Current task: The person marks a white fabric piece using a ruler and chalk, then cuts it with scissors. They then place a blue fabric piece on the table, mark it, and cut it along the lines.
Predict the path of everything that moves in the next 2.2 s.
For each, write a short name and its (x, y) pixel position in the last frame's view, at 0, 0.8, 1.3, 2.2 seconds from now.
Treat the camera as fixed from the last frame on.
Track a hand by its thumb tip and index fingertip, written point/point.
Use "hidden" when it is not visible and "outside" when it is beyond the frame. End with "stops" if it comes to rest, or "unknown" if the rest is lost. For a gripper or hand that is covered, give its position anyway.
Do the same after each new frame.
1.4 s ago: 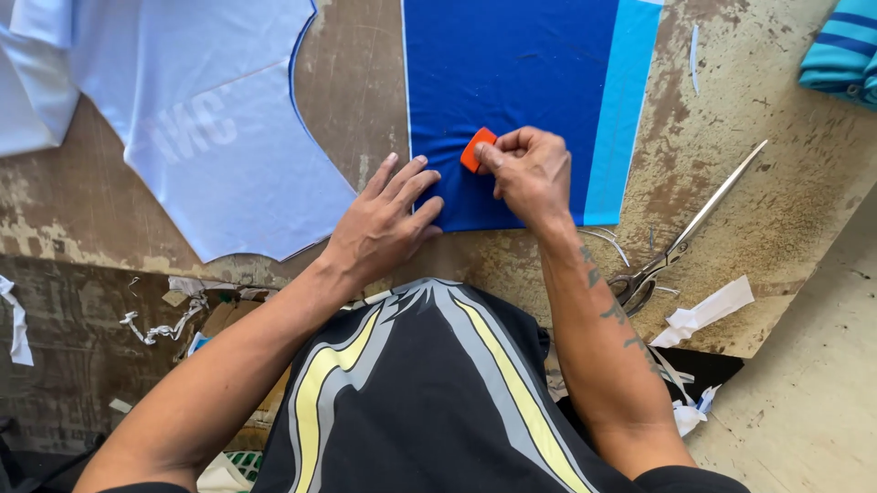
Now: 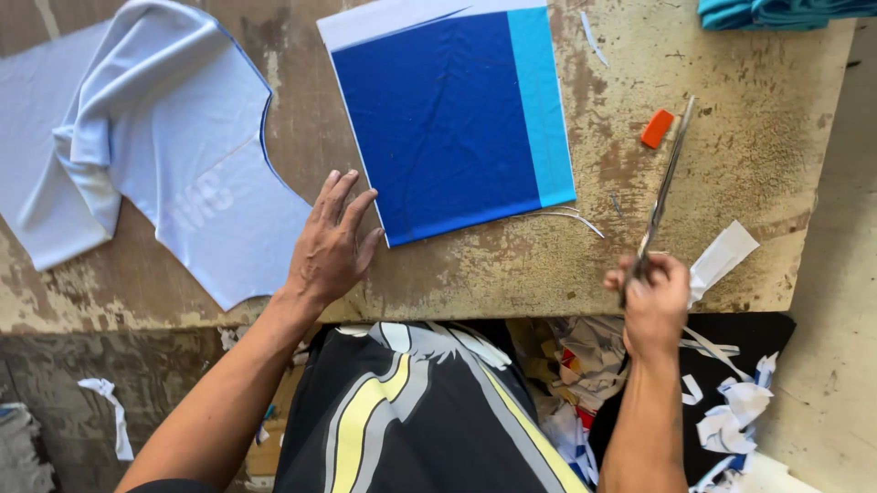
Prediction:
large metal scissors: (658, 210) (421, 301) (422, 297) (391, 275)
left hand: (382, 230)/(377, 193) (399, 232)/(377, 156) stops
right hand: (613, 280)/(648, 258) (424, 384)/(450, 332) (424, 379)/(447, 328) (354, 346)/(407, 308)

